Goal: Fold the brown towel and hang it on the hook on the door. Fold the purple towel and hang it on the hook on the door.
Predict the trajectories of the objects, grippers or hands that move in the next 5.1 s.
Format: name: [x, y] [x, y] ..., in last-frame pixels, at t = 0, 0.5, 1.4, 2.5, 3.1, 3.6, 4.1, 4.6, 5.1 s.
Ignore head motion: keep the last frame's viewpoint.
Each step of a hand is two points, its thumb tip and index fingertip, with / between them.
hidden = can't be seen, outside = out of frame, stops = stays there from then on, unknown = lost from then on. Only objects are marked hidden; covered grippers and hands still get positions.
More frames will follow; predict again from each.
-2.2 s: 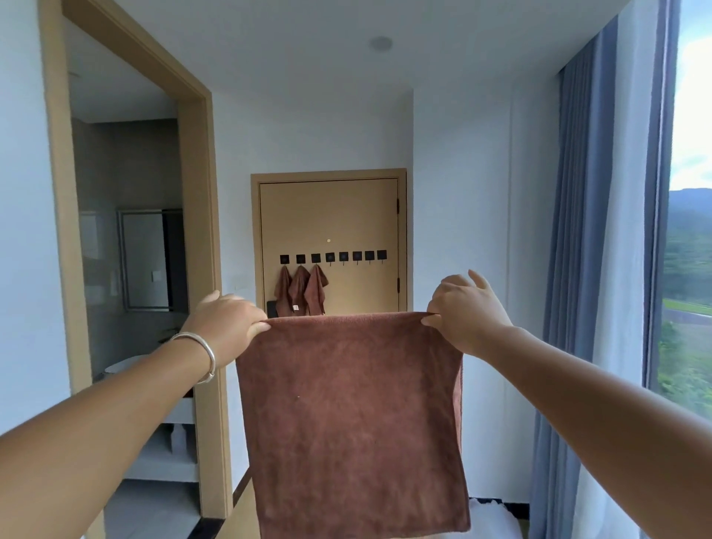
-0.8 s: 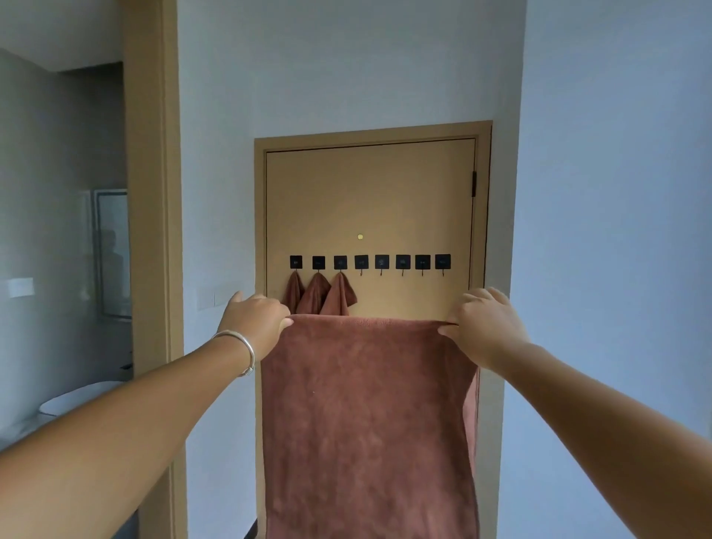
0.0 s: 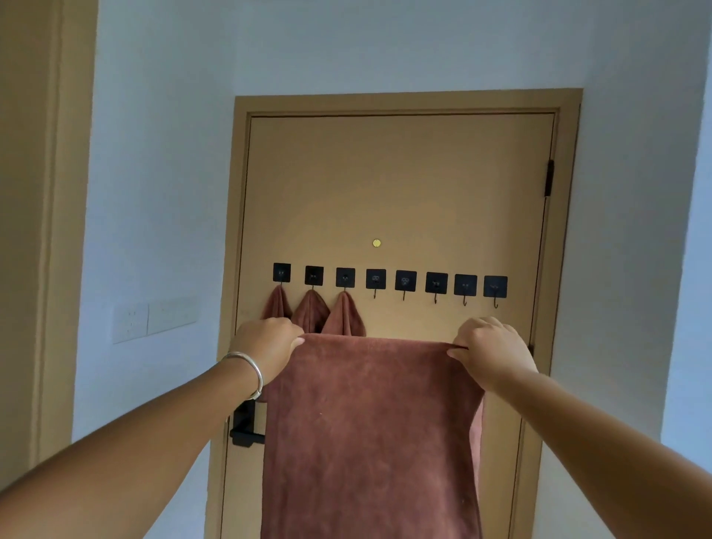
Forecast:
brown towel: [370, 442] [353, 364] [366, 331] [367, 345] [367, 345] hidden hidden hidden hidden
left hand: [302, 330]/[293, 346] [305, 302]/[320, 303] [342, 293]/[358, 286] [378, 285]/[375, 283] [465, 314]/[477, 297] [588, 401]/[625, 351] unknown
right hand: [448, 343]/[453, 348] [417, 309]/[413, 319] [400, 293]/[393, 290] [409, 301]/[415, 307] [506, 320]/[519, 312] [653, 442]/outside unknown

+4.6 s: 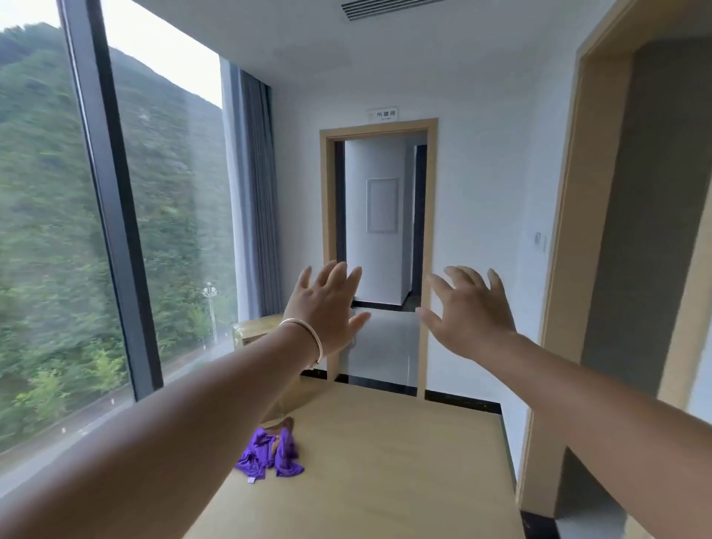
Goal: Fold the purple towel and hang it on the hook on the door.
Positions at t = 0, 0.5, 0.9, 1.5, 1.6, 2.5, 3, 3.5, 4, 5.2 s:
left hand: [370, 310]/[359, 262] [417, 284]/[411, 251] [404, 266]/[401, 240] [407, 256]/[404, 238] [409, 253]/[407, 236] [382, 253]/[379, 242] [318, 265]/[311, 256] [273, 291]/[261, 285] [273, 365]/[261, 366] [296, 470]/[295, 474]
right hand: [420, 305]/[430, 274] [455, 283]/[466, 261] [436, 264]/[446, 248] [431, 253]/[437, 241] [431, 250]/[436, 240] [396, 252]/[398, 245] [326, 264]/[324, 257] [279, 288]/[271, 284] [279, 356]/[269, 355] [293, 450]/[293, 452]

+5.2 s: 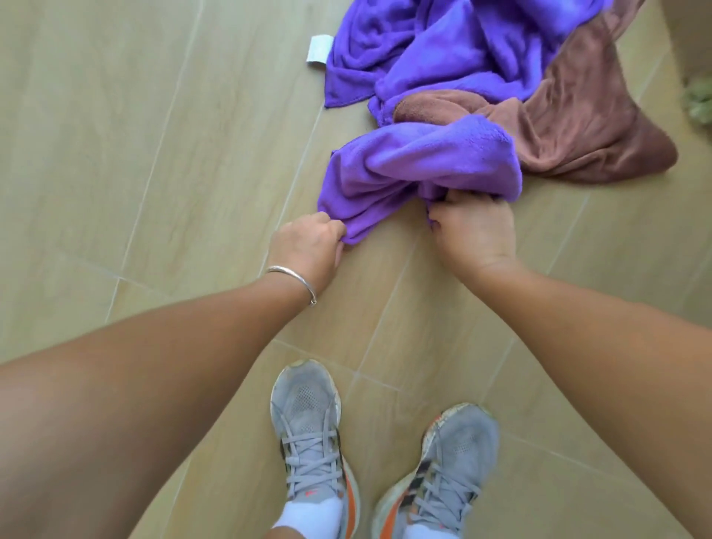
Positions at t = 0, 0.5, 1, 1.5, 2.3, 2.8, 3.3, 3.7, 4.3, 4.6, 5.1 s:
purple towel: [417, 167] [313, 168] hidden hidden [212, 263] [280, 276] [244, 285] outside hidden hidden outside
left hand: [340, 236]/[337, 232] outside unknown
right hand: [441, 211]/[442, 210] outside unknown

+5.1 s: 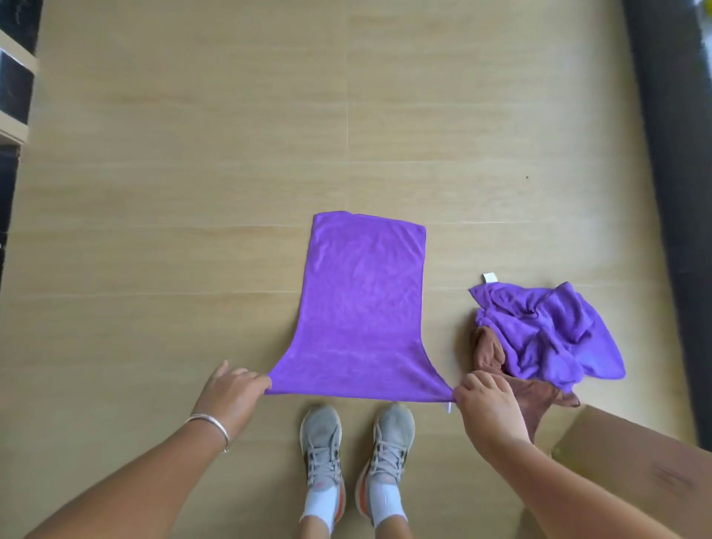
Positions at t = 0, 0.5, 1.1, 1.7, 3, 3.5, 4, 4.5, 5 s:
purple towel: [363, 311] [361, 323] [362, 303] [360, 265] [371, 218] hidden hidden hidden hidden
left hand: [254, 385]/[269, 386] [288, 288]/[289, 289] [322, 253]/[324, 238] [341, 267]/[339, 242] [238, 150]/[251, 163] unknown
right hand: [478, 425]/[467, 420] [444, 310]/[440, 305] [410, 273]/[404, 258] [380, 279]/[381, 253] [492, 172]/[485, 170] unknown

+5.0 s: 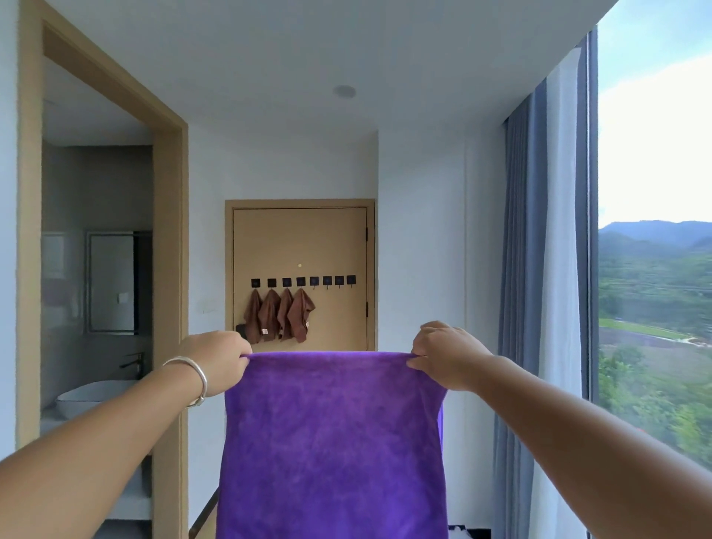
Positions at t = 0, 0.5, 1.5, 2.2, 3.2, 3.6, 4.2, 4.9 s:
purple towel: [333, 450] [316, 397] [316, 342] [301, 326] [306, 308] [303, 300] [306, 302] [315, 309]
left hand: [244, 350]/[233, 371] [257, 337]/[252, 350] [279, 311]/[280, 314] [274, 304]/[274, 305] [285, 291]/[287, 293] [284, 288]/[292, 290] [298, 290]/[303, 288] [310, 306]/[308, 302]
right hand: [408, 352]/[415, 362] [367, 337]/[374, 343] [346, 311]/[351, 316] [326, 300]/[330, 305] [327, 292]/[327, 295] [326, 287]/[320, 287] [322, 290]/[319, 289] [319, 300]/[317, 295]

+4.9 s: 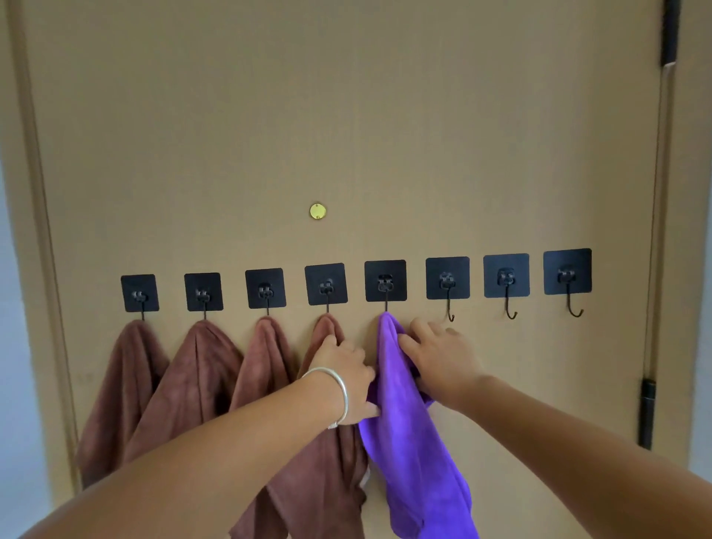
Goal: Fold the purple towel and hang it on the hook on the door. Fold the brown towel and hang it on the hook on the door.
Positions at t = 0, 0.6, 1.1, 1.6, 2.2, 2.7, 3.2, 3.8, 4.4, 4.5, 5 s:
purple towel: [412, 445] [403, 433] [403, 433] hidden hidden hidden hidden hidden hidden hidden hidden
left hand: [378, 403]/[363, 374] [403, 305]/[404, 273] [590, 312]/[591, 258] outside unknown
right hand: [412, 365]/[401, 339] [446, 300]/[429, 293] [634, 303]/[641, 272] unknown

